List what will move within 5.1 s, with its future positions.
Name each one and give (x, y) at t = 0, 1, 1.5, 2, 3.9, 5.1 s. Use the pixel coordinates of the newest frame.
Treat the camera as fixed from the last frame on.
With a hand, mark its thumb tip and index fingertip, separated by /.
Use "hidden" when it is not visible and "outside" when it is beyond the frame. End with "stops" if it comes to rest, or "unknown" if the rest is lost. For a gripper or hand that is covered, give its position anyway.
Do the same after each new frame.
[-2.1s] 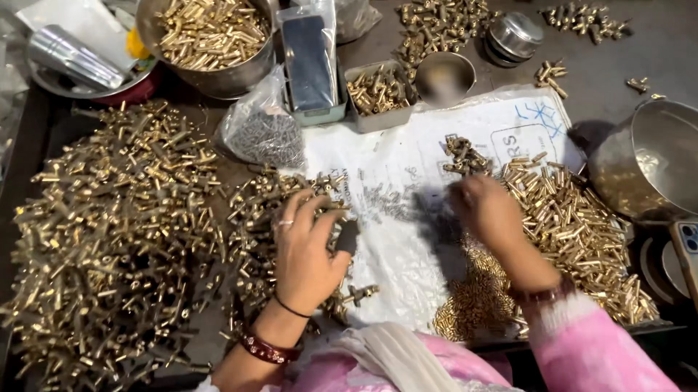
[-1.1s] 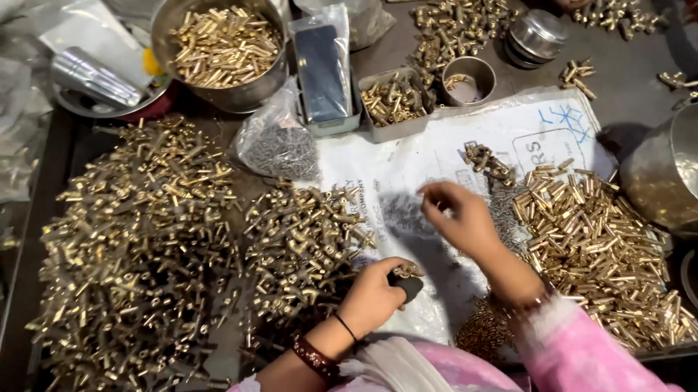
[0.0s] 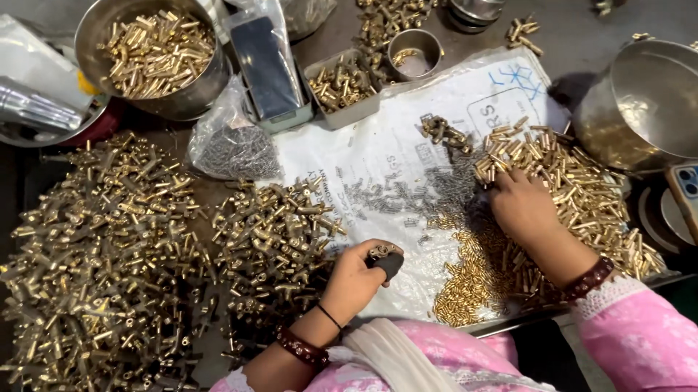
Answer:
cross-shaped brass valve fitting: (381, 253) (412, 302) (400, 289) (401, 294) (400, 227) (400, 227)
left hand: (391, 268)/(402, 253) (410, 270)/(419, 295) (401, 258)/(410, 284) (391, 255)/(402, 283) (371, 264)/(386, 239) (511, 273)/(530, 262)
right hand: (494, 202)/(501, 203) (474, 225)/(470, 214) (448, 243)/(446, 236) (422, 292)/(421, 280) unknown

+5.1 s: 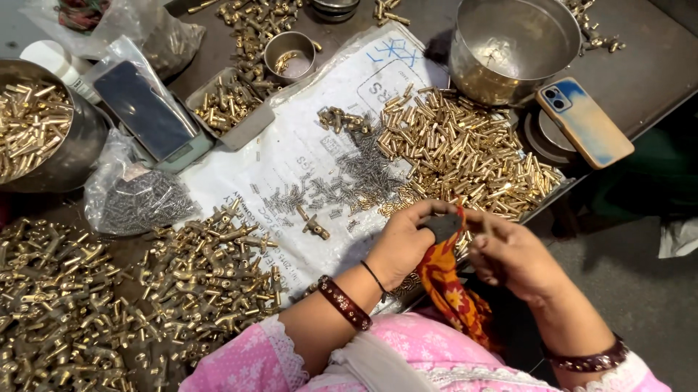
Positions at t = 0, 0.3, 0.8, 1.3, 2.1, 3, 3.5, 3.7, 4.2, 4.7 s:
orange and red floral cloth: (449, 281) (488, 277) (552, 254) (571, 259) (490, 252) (499, 302) (480, 305) (450, 297) (454, 284) (454, 292)
small brass rod tool: (487, 228) (528, 207) outside outside outside (577, 207) (668, 205) (609, 221) (491, 253) (495, 260)
left hand: (443, 230)/(456, 215) (466, 239)/(476, 218) (453, 258)/(462, 241) (438, 254)/(448, 244) (373, 214)/(380, 199) (496, 250)/(506, 232) (463, 231)/(478, 224) (469, 225)/(478, 216) (466, 232)/(484, 228) (469, 248)/(483, 230)
right hand: (479, 233)/(457, 216) (496, 216)/(488, 210) (668, 164)/(661, 169) outside (672, 174)/(668, 173) (526, 206)/(521, 198) (621, 220)/(602, 198) (590, 314)/(549, 293) (490, 274)/(483, 252) (497, 270)/(498, 245)

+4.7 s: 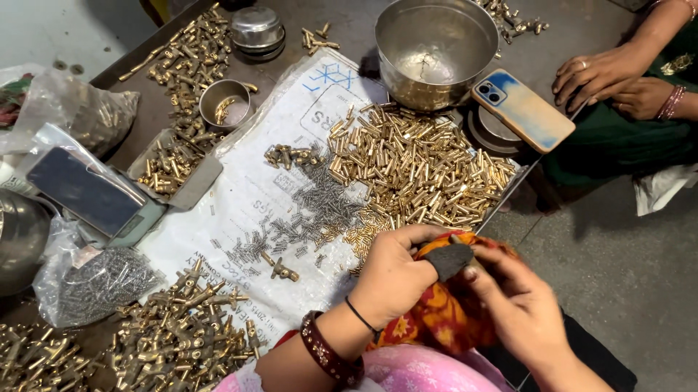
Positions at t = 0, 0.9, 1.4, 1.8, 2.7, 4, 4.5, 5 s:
orange and red floral cloth: (442, 307) (476, 322) (454, 306) (455, 320) (420, 292) (423, 301) (427, 300) (420, 290)
left hand: (445, 261)/(455, 239) (439, 267)/(452, 241) (415, 257)/(434, 236) (430, 257)/(431, 235) (389, 231)/(407, 234) (413, 243)/(417, 244) (402, 241)/(408, 235) (401, 252)/(404, 250)
right hand: (479, 274)/(476, 247) (479, 255)/(461, 250) (461, 255)/(454, 241) (454, 256)/(447, 242) (426, 250)/(428, 228) (431, 259)/(430, 243) (435, 241)/(413, 245) (425, 253)/(425, 236)

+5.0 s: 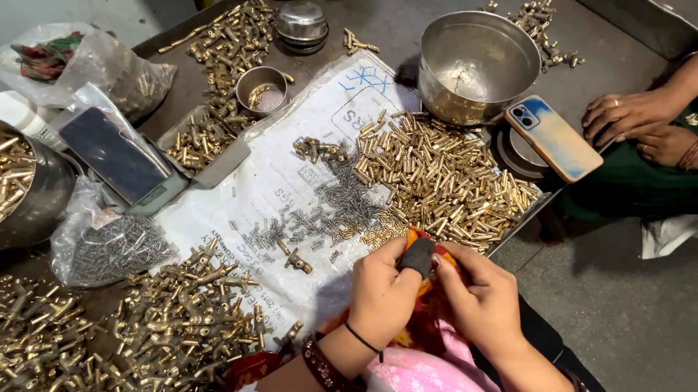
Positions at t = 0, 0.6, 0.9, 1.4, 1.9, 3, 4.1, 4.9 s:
orange and red floral cloth: (431, 299) (389, 276) (390, 271) (413, 300) (401, 289) (336, 294) (388, 287) (365, 296)
left hand: (417, 259)/(420, 257) (367, 194)/(377, 193) (391, 208)/(400, 193) (415, 232)/(414, 226) (408, 220)/(405, 220) (407, 224)/(402, 218) (401, 219)/(392, 214) (380, 227)/(382, 208)
right hand: (440, 264)/(442, 247) (473, 310)/(462, 297) (503, 275)/(490, 255) (434, 233)/(417, 233) (416, 234)/(426, 215) (416, 233)/(421, 214) (402, 233)/(397, 223) (383, 244)/(375, 239)

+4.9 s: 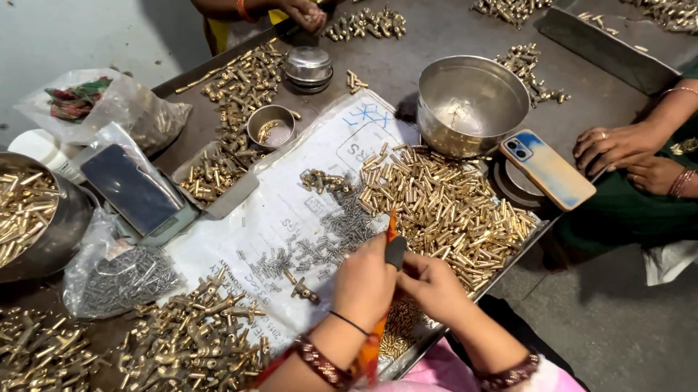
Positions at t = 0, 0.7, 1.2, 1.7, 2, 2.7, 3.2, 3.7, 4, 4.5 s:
orange and red floral cloth: (373, 332) (381, 322) (387, 298) (381, 323) (378, 332) (394, 301) (394, 338) (377, 321) (353, 295) (374, 263)
left hand: (388, 263)/(390, 244) (397, 278)/(401, 268) (404, 285)/(401, 274) (401, 288)/(392, 275) (395, 290)/(391, 275) (404, 295)/(402, 279) (411, 228)/(414, 207) (353, 208)/(371, 211) (311, 181)/(338, 191) (279, 169)/(335, 192)
right hand: (391, 280)/(383, 274) (410, 243)/(399, 239) (414, 244)/(408, 238) (405, 244)/(410, 241) (404, 246)/(404, 238) (393, 250)/(381, 252) (365, 278)/(362, 260) (354, 275)/(355, 268) (334, 318)/(336, 314) (375, 268)/(366, 265)

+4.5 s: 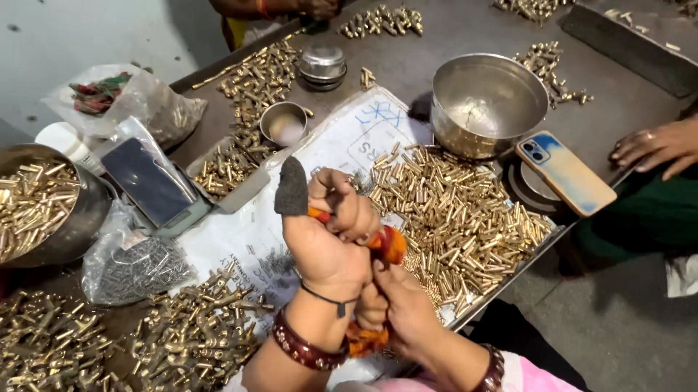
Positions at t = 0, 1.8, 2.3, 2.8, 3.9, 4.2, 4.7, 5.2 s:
cross-shaped brass valve fitting: (315, 286) (315, 286) (315, 286) (315, 286) (315, 286) (319, 292) (318, 293) (322, 314)
orange and red floral cloth: (380, 267) (697, 245) outside hidden hidden hidden hidden hidden
right hand: (382, 272)/(374, 269) outside outside (474, 252)/(465, 241) (337, 290)/(325, 274) (367, 316)/(354, 301) (397, 295)/(391, 280) (410, 265)/(404, 258)

